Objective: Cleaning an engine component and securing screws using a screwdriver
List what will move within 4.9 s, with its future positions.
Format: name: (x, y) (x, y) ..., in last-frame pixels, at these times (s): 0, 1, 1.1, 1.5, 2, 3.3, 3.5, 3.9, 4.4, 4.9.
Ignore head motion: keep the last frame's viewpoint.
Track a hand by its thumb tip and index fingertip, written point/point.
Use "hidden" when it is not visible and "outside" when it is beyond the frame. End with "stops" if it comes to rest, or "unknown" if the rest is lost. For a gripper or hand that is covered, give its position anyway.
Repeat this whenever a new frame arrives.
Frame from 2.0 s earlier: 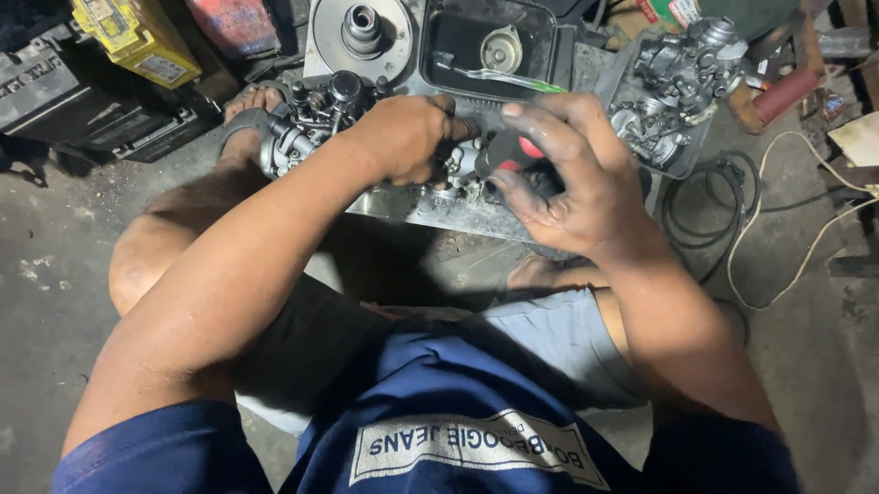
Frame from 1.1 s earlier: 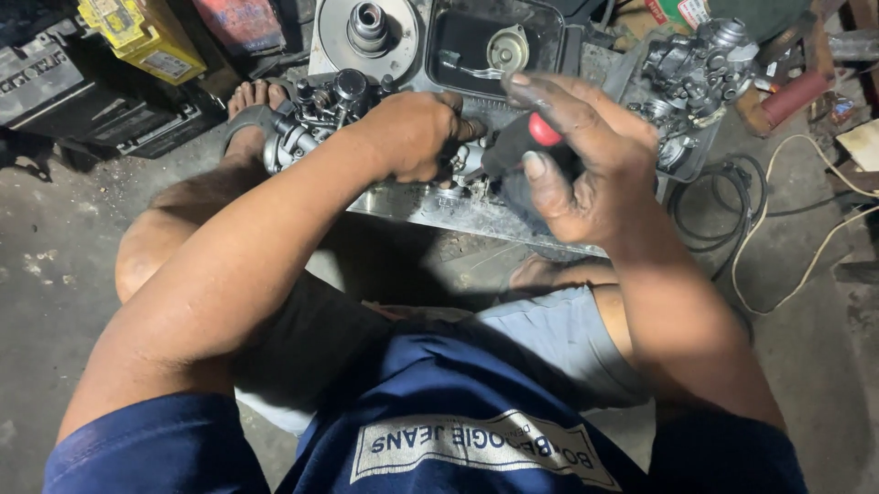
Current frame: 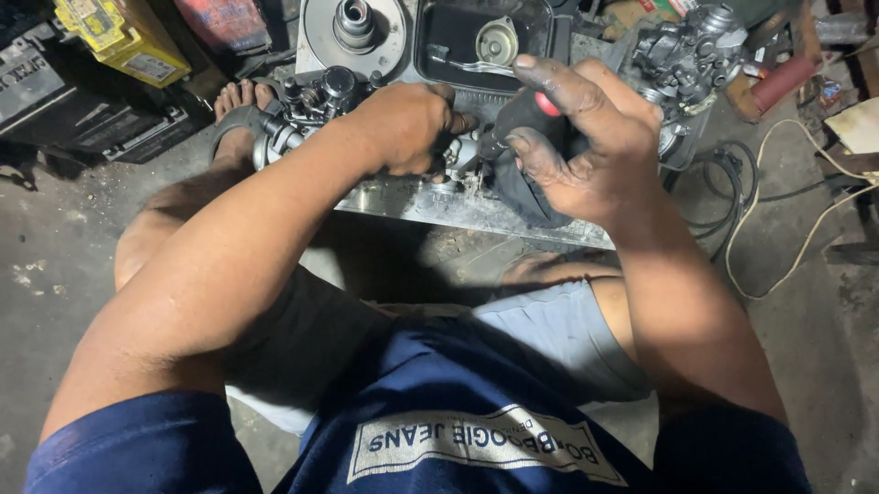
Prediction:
red and black screwdriver: (519, 123) (531, 125) (527, 125) (506, 122) (499, 122) (504, 138) (505, 134) (509, 129) (512, 120) (511, 128)
left hand: (408, 154)/(462, 126) (399, 158)/(450, 132) (400, 155)/(462, 128) (402, 154)/(440, 138) (399, 153)/(417, 148) (422, 159)/(411, 160) (413, 158)/(424, 153) (420, 158)/(417, 156) (415, 156)/(418, 154) (409, 149)/(432, 146)
right hand: (503, 129)/(520, 64) (504, 143)/(533, 70) (520, 141)/(523, 73) (506, 127)/(496, 72) (497, 111)/(478, 68) (478, 141)/(478, 100) (476, 142)/(490, 98) (492, 130)/(487, 97) (504, 126)/(499, 90) (510, 138)/(503, 77)

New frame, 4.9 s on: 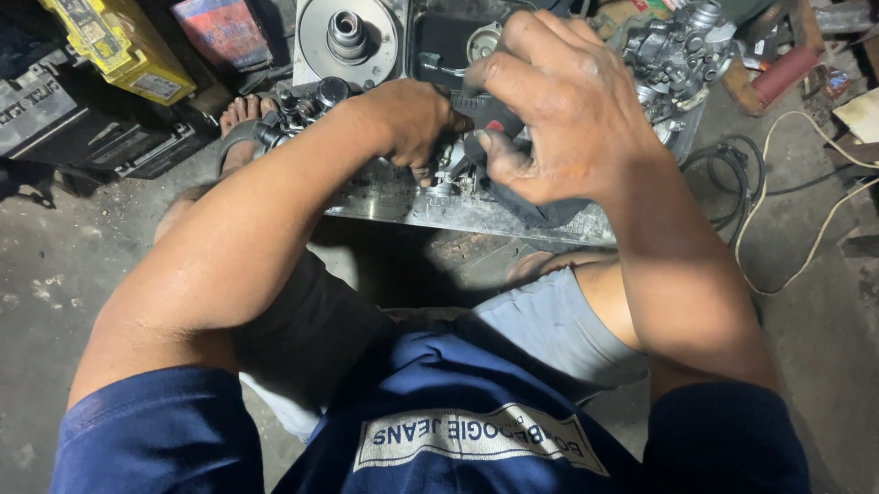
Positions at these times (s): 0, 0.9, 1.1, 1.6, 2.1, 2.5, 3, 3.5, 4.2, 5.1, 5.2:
left hand: (402, 157)/(424, 153) (409, 166)/(427, 156) (406, 165)/(414, 159) (409, 166)/(434, 148) (402, 164)/(425, 155) (402, 165)/(408, 161) (402, 163)/(410, 161) (400, 161)/(421, 152) (402, 162)/(409, 159) stops
right hand: (491, 137)/(479, 80) (488, 129)/(482, 87) (473, 133)/(478, 85) (484, 126)/(478, 84) (472, 135)/(468, 74) (458, 135)/(476, 86) (480, 123)/(479, 83) (487, 140)/(470, 68) (470, 132)/(472, 63) (493, 131)/(482, 69) (493, 131)/(487, 71)

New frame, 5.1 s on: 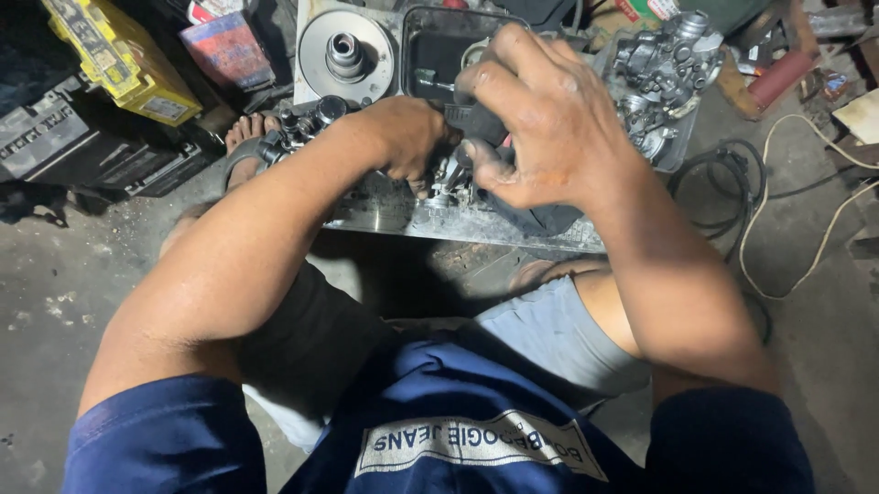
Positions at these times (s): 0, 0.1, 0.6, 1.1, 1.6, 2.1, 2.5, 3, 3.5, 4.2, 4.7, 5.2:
right hand: (482, 145)/(469, 86) (483, 144)/(473, 88) (476, 138)/(473, 84) (459, 145)/(484, 99) (484, 153)/(471, 99) (463, 153)/(462, 90) (477, 148)/(464, 96) (464, 158)/(460, 78) (468, 144)/(472, 99) (468, 149)/(476, 104) (482, 158)/(467, 97) (466, 147)/(464, 90)

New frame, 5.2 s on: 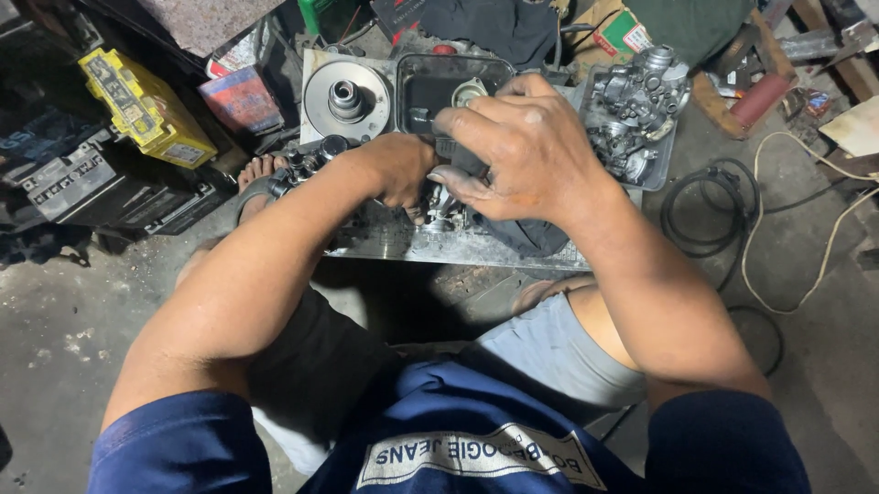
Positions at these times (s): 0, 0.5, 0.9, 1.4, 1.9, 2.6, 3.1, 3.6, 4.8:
red and black screwdriver: (464, 159) (461, 164) (465, 160) (464, 161) (469, 158) (475, 156) (475, 156) (470, 155) (471, 101)
left hand: (402, 202)/(404, 197) (400, 201)/(406, 197) (397, 200)/(420, 191) (398, 199)/(400, 194) (391, 195)/(428, 179) (386, 197)/(427, 177) (388, 201)/(423, 180) (414, 208)/(422, 172) (411, 212)/(416, 163)
right hand: (451, 171)/(445, 121) (444, 174)/(447, 131) (474, 177)/(456, 123) (452, 168)/(473, 142) (461, 173)/(484, 138) (466, 174)/(499, 139) (454, 166)/(502, 139) (451, 194)/(464, 134) (450, 144)/(445, 123)

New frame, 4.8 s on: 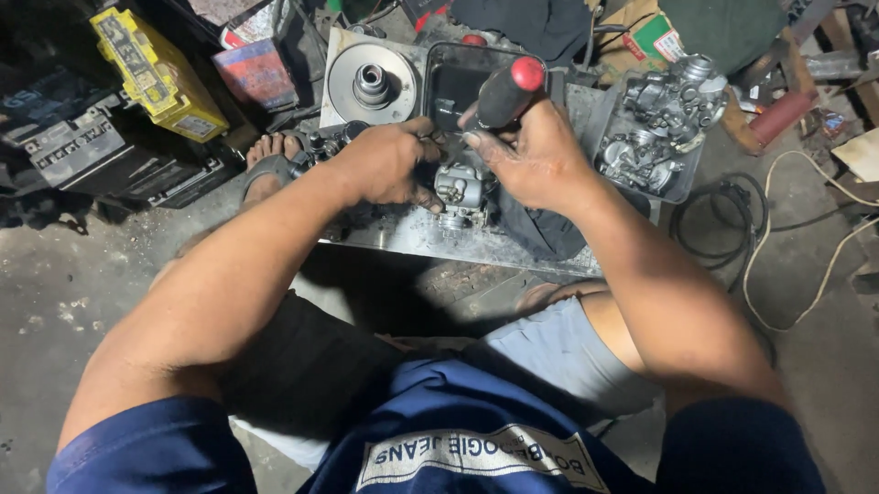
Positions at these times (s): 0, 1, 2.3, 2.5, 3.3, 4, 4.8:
red and black screwdriver: (503, 99) (479, 102) (475, 94) (481, 96) (480, 107) (481, 97) (476, 101)
left hand: (426, 207)/(435, 157) (433, 207)/(439, 166) (434, 209)/(438, 165) (433, 207)/(441, 167) (431, 209)/(420, 179) (426, 210)/(417, 173) (428, 212)/(416, 170)
right hand: (477, 142)/(474, 120) (453, 145)/(471, 92) (470, 116)/(464, 43) (486, 126)/(463, 54) (490, 137)/(452, 76) (465, 115)/(476, 29) (466, 125)/(464, 42)

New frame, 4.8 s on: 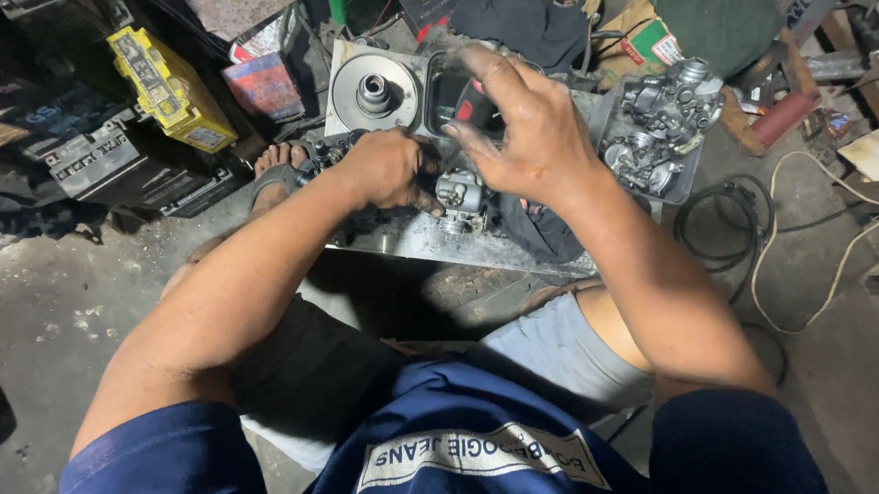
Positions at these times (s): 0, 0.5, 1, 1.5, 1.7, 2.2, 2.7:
left hand: (431, 216)/(419, 176) (433, 216)/(434, 172) (430, 209)/(423, 176) (422, 205)/(424, 173) (423, 205)/(427, 173) (424, 207)/(436, 170) (424, 206)/(423, 177)
right hand: (463, 130)/(459, 50) (471, 130)/(465, 40) (451, 138)/(443, 44) (453, 129)/(442, 48) (447, 131)/(434, 60) (466, 136)/(442, 58) (456, 140)/(441, 56)

